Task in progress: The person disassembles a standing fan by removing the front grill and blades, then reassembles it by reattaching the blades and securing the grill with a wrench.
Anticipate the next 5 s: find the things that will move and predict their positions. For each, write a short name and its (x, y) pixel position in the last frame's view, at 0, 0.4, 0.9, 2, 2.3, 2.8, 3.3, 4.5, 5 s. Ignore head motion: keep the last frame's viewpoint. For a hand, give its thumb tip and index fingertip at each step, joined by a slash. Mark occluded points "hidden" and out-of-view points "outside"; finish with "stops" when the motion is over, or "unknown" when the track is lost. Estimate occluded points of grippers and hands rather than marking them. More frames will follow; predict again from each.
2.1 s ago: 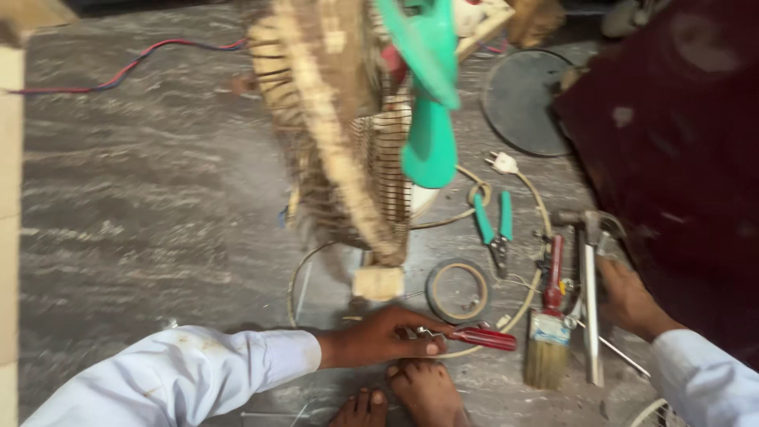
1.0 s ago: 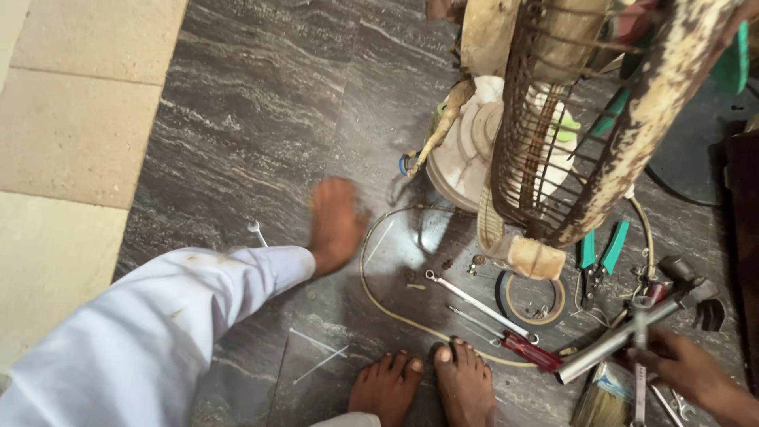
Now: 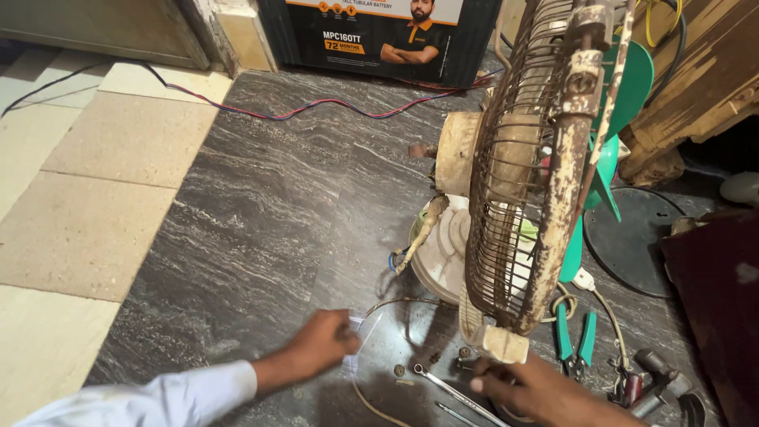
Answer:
rusty fan with green blades: (528, 172) (528, 172) (528, 172) (524, 160) (535, 158) (538, 153) (529, 151) (492, 265) (492, 265)
small open-end wrench: (352, 344) (434, 339) (513, 346) (599, 213) (593, 174) (590, 178) hidden (543, 322) (532, 355)
left hand: (356, 340)/(344, 336) (442, 356)/(429, 365) (508, 344)/(510, 348) (466, 164)/(480, 97) (475, 160)/(485, 110) (479, 158)/(487, 104) (479, 159)/(484, 104) (405, 149)/(396, 141) (422, 402)/(438, 364)
right hand: (480, 386)/(483, 376) (474, 425)/(461, 413) (536, 388)/(536, 381) (525, 171)/(523, 157) (523, 164)/(502, 159) (526, 155)/(522, 161) (498, 198)/(503, 165) (543, 369)/(539, 332) outside/(511, 358)

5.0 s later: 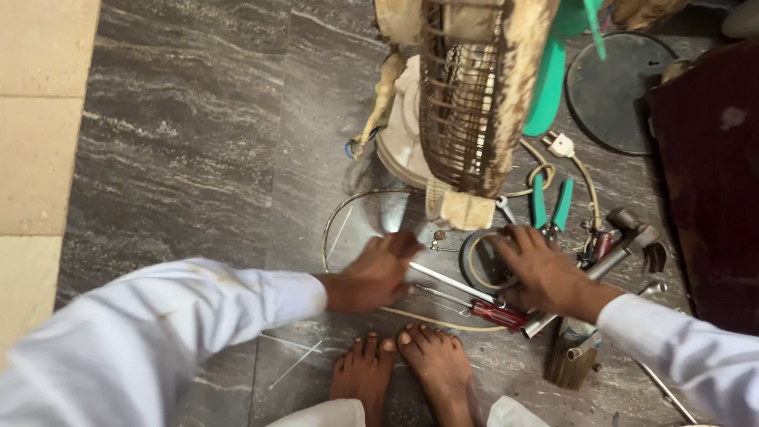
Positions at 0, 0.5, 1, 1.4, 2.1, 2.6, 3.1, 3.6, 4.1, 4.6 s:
steel claw hammer: (596, 268) (596, 268) (596, 268) (632, 287) outside (600, 320) stops
black tape roll: (490, 260) (527, 206) (539, 220) stops
small bolt with washer: hidden hidden hidden hidden hidden hidden (422, 242) (428, 236) (431, 230) (429, 221)
left hand: (407, 282)/(420, 246) (411, 265)/(427, 239) (412, 256)/(434, 239) (409, 253)/(417, 247) (410, 260)/(415, 246) (381, 237)/(384, 230) (371, 270)/(379, 242) (414, 234)/(420, 224) (421, 234)/(421, 219) (424, 215)/(427, 223)
right hand: (504, 293)/(491, 231) (554, 237)/(545, 212) (541, 294)/(527, 249) (557, 342)/(530, 322) (697, 281)/(699, 267) (558, 340)/(549, 311) (433, 279)/(435, 268) (431, 338)/(429, 320) (424, 333)/(429, 315) (423, 318)/(428, 303)

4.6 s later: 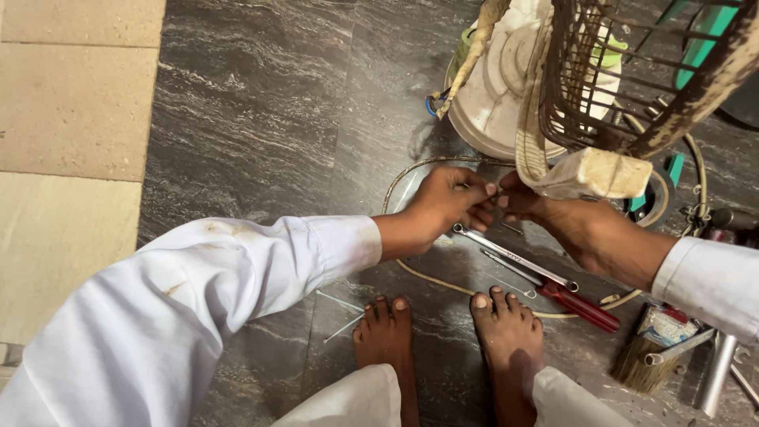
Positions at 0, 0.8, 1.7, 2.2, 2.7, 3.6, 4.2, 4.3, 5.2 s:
small bolt with washer: (497, 193) (514, 249) (516, 239) (515, 238) (519, 242) (509, 232) (508, 224) (506, 219) (503, 214)
left hand: (495, 185)/(496, 195) (507, 246)/(507, 249) (511, 239)/(513, 245) (505, 238)/(498, 236) (512, 241)/(513, 245) (500, 231)/(494, 228) (500, 219)/(500, 221) (497, 218)/(499, 220) (495, 214)/(498, 215)
right hand: (480, 295)/(485, 279) (529, 252)/(520, 255) (529, 234)/(520, 238) (530, 241)/(525, 245) (533, 242)/(528, 253) (526, 226)/(516, 238) (520, 224)/(511, 226) (521, 222)/(511, 223) (519, 213)/(511, 221)

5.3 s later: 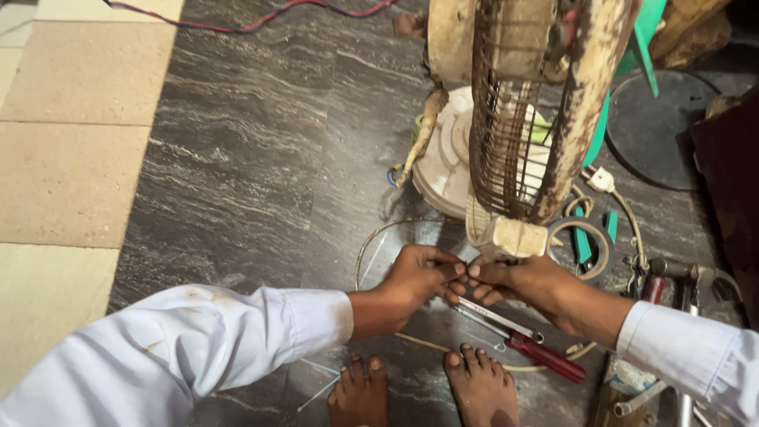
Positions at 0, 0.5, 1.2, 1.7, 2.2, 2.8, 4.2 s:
rusty fan with green blades: (531, 89) (531, 89) (546, 19) (561, 3) (559, 4) outside outside
small bolt with washer: (466, 270) (466, 250) hidden hidden hidden hidden hidden
left hand: (462, 267)/(465, 268) (457, 242)/(456, 248) (468, 111)/(460, 85) (452, 105)/(462, 103) (450, 111)/(464, 106) (470, 106)/(475, 110) (461, 104)/(469, 96)
right hand: (478, 269)/(474, 277) (483, 263)/(475, 261) (545, 178)/(534, 166) (490, 166)/(482, 145) (486, 175)/(481, 143) (493, 123)/(489, 109) (513, 66)/(477, 88)

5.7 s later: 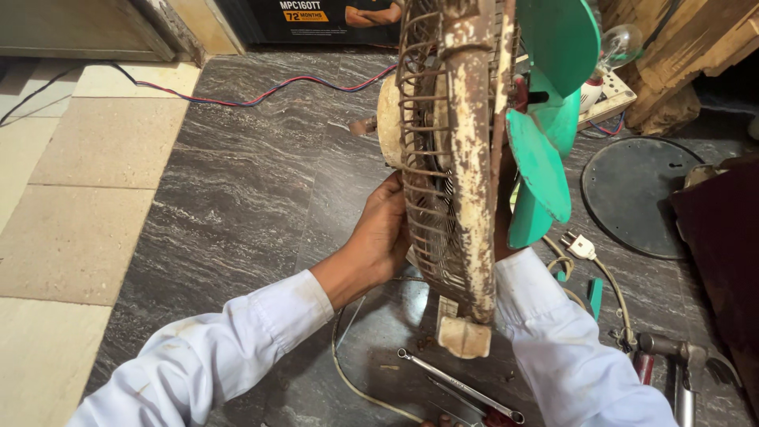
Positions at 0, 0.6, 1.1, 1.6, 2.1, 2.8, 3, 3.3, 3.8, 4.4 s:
rusty fan with green blades: (463, 142) (451, 144) (447, 141) (450, 138) (446, 140) (442, 139) (441, 138) (443, 140) (448, 142) (451, 138)
left hand: (421, 190)/(428, 174) (419, 190)/(428, 185) (402, 203)/(419, 200) (400, 182)/(420, 185) (375, 201)/(400, 209) (390, 187)/(408, 192) (383, 190)/(398, 178) (401, 201)/(396, 183) (416, 194)/(424, 192) (422, 189)/(434, 186)
right hand: (455, 144)/(452, 136) (459, 138)/(470, 126) (444, 138)/(443, 126) (453, 141)/(440, 126) (444, 140)/(513, 86) (437, 152)/(432, 142) (434, 151)/(432, 143) (440, 154)/(427, 149) (442, 163)/(441, 139) (460, 152)/(454, 134)

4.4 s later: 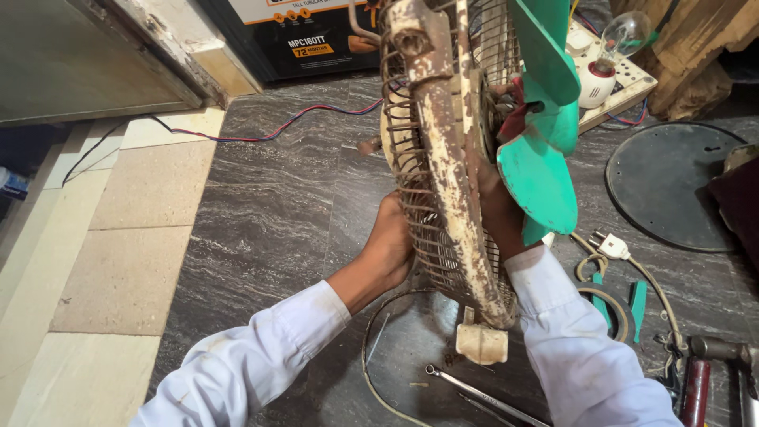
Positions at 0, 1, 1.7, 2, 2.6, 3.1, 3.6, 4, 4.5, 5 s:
rusty fan with green blades: (460, 148) (507, 146) (481, 146) (472, 149) (452, 154) (468, 153) (505, 146) (549, 143) (553, 134) (564, 132)
left hand: (435, 202)/(447, 198) (439, 310)/(440, 313) (407, 274)/(413, 270) (423, 220)/(429, 209) (404, 196)/(420, 200) (425, 195)/(432, 187) (437, 197)/(441, 188) (450, 199)/(457, 192) (464, 197)/(474, 187) (467, 193)/(476, 185)
right hand: (472, 161)/(464, 143) (448, 330)/(449, 302) (511, 325)/(505, 311) (532, 269)/(522, 258) (473, 209)/(466, 214) (468, 206)/(468, 194) (489, 218)/(489, 204) (503, 206)/(507, 191) (502, 206)/(509, 193) (510, 217)/(517, 204)

